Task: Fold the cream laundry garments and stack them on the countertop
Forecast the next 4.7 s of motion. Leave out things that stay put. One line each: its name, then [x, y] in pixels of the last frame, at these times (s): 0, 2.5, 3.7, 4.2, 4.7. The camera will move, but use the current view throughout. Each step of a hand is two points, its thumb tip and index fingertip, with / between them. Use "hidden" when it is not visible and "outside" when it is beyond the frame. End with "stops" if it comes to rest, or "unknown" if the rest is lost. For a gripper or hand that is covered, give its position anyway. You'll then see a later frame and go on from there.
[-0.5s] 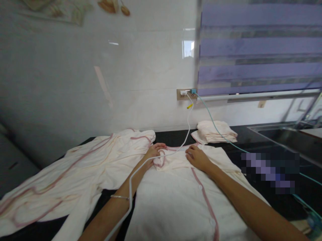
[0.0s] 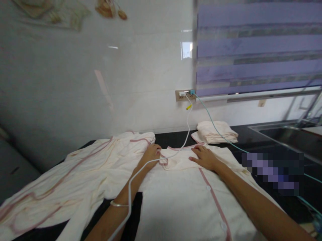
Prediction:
cream shirt with pink trim: [194, 193] [196, 196] [200, 201] stops
left hand: [159, 153]/[162, 150] [115, 206]/[121, 203] [60, 192]/[64, 195] unknown
right hand: [190, 159]/[191, 150] [172, 181]/[167, 164] stops

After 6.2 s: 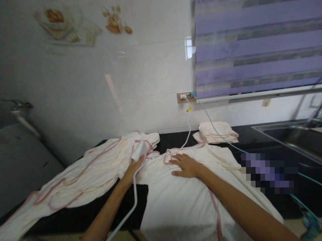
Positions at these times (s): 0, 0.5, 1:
cream shirt with pink trim: [194, 191] [196, 186] [198, 181]

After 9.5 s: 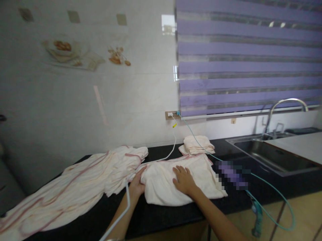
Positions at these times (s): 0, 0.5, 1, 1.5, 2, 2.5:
cream shirt with pink trim: [181, 179] [182, 180] [182, 183] [187, 179] [189, 178] [193, 178]
right hand: [175, 180]/[174, 168] [174, 181]/[174, 170] [173, 153]/[172, 164] [175, 180]/[174, 164] [180, 157]/[179, 153] [191, 151]/[192, 148]

